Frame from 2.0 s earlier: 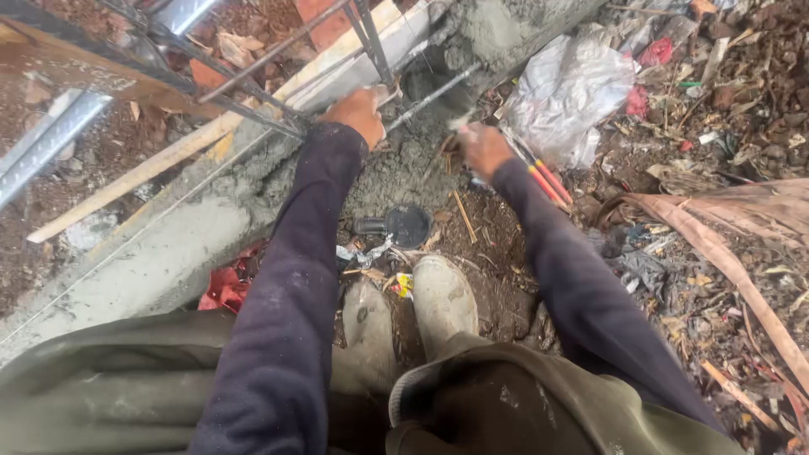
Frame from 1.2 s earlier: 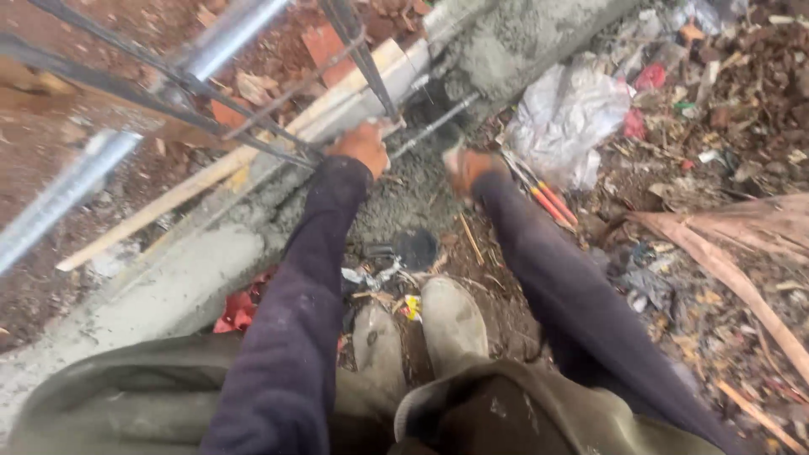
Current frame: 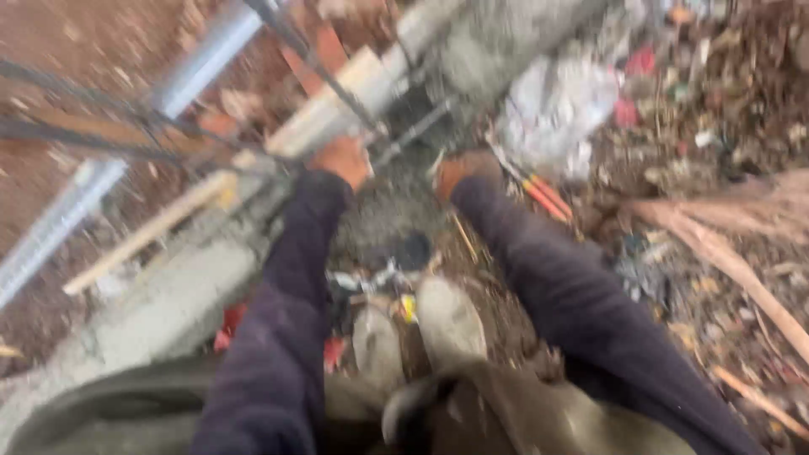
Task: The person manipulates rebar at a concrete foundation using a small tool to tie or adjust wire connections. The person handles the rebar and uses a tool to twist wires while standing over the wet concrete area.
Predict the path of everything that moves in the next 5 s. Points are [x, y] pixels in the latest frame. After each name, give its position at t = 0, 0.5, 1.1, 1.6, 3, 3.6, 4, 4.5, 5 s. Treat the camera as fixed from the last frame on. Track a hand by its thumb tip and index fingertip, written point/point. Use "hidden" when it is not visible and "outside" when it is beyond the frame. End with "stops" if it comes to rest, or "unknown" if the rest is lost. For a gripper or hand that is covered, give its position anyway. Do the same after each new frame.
metal trowel with orange-grey handle: [439, 169] [461, 176] [448, 162] [435, 213] [436, 216] [408, 202] [449, 223] [458, 215] [426, 161]
left hand: [365, 155]/[358, 151] [363, 163]/[363, 142] [363, 163]/[362, 147] [359, 158]/[364, 138] [354, 163]/[356, 152] [348, 164]/[357, 151] [359, 158]/[361, 151] [346, 171]/[359, 148] [366, 166]/[369, 143]
right hand: [439, 186]/[448, 183] [472, 190]/[475, 184] [456, 179]/[461, 173] [437, 244]/[445, 225] [448, 234]/[467, 239] [399, 218]/[409, 208] [448, 246]/[456, 232] [462, 243]/[467, 230] [436, 171]/[450, 163]

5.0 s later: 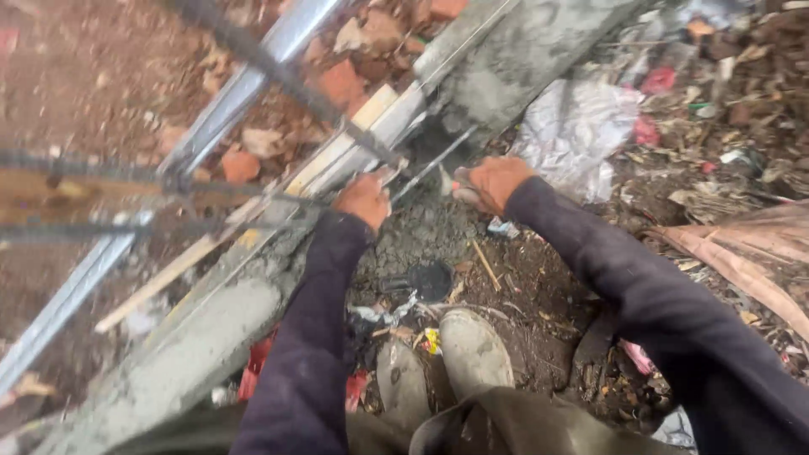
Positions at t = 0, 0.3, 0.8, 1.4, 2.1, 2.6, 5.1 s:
metal trowel with orange-grey handle: [447, 182] [469, 175] [491, 178] [473, 169] [415, 190] [433, 187] [520, 204]
pliers with red-orange handles: [552, 207] [552, 207] [552, 207] [552, 207] [552, 207] [552, 207] [429, 229]
left hand: [387, 191]/[389, 167] [387, 192]/[385, 169] [380, 195]/[382, 173] [385, 186]/[383, 167] [365, 193]/[377, 164] [360, 199]/[377, 169] [318, 120]/[315, 122]
right hand: [458, 193]/[472, 183] [469, 183]/[477, 183] [491, 201]/[492, 191] [483, 193]/[489, 184] [441, 193]/[457, 191] [475, 187]/[488, 181] [415, 211]/[400, 210]

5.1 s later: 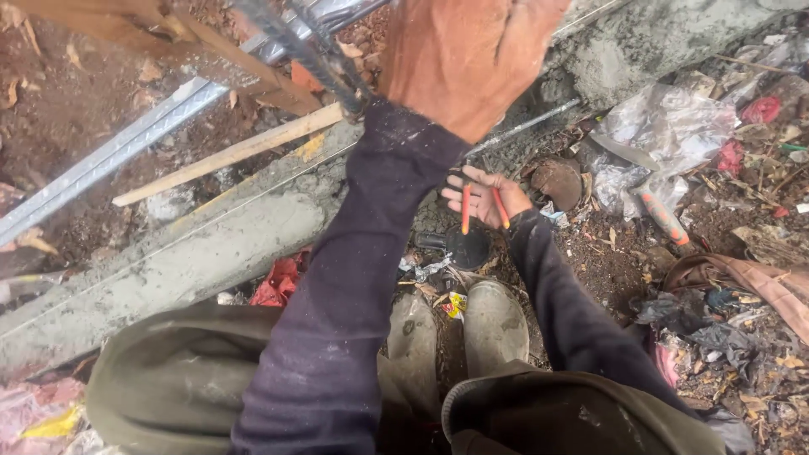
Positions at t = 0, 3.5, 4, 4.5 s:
pliers with red-orange handles: [482, 196] [515, 138] [522, 154] [519, 152]
right hand: [481, 172]/[461, 168] [509, 152]/[519, 144] [526, 168]/[547, 134] [515, 162]/[523, 175]

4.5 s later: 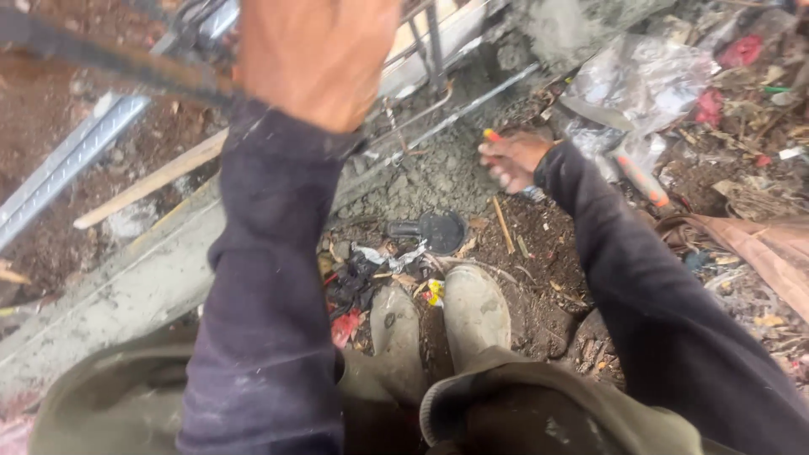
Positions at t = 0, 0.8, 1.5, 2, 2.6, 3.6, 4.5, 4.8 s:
pliers with red-orange handles: [490, 135] [491, 137] [499, 141] [482, 144] [485, 159] [453, 168] [454, 166] [477, 160]
right hand: [485, 148]/[497, 159] [501, 162]/[507, 148] [501, 160]/[514, 171] [486, 181]/[512, 158] [490, 168]/[484, 167] [456, 189]/[454, 170] [451, 183]/[456, 175] [463, 187]/[465, 176]

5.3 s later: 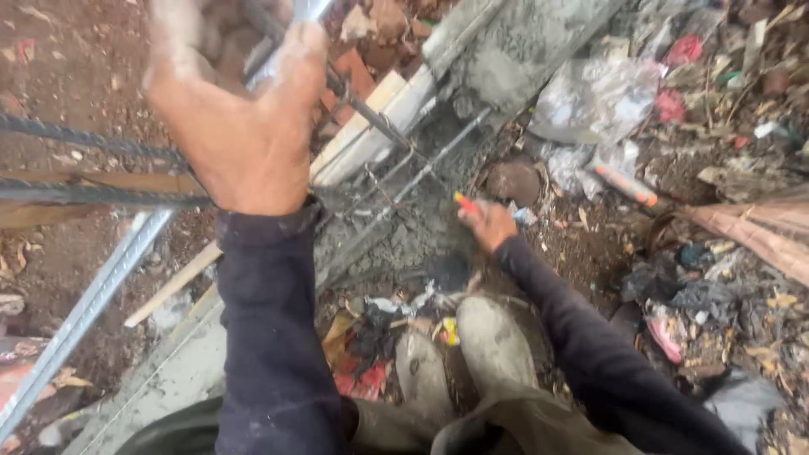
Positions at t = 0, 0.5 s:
pliers with red-orange handles: [461, 201] [478, 203]
left hand: [313, 23]/outside [283, 38]/outside
right hand: [457, 218]/[467, 220] [476, 222]/[486, 224]

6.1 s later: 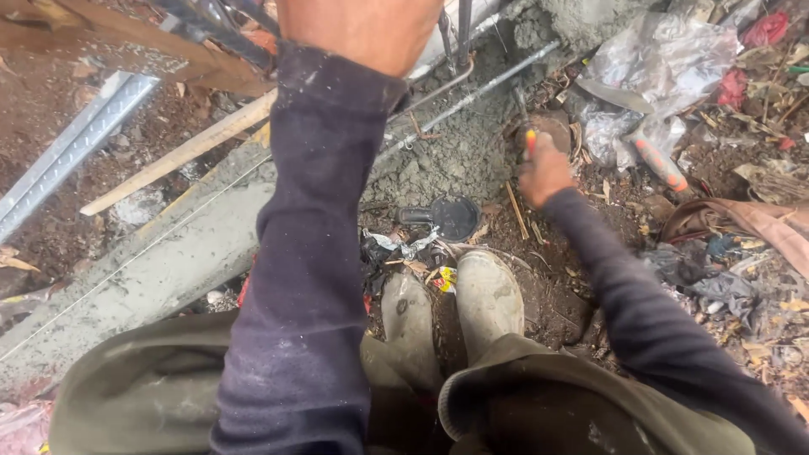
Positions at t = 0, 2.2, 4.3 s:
pliers with red-orange handles: [528, 130] [500, 156] [512, 141]
right hand: [520, 171]/[527, 157] [496, 172]/[509, 171] [511, 158]/[523, 161]

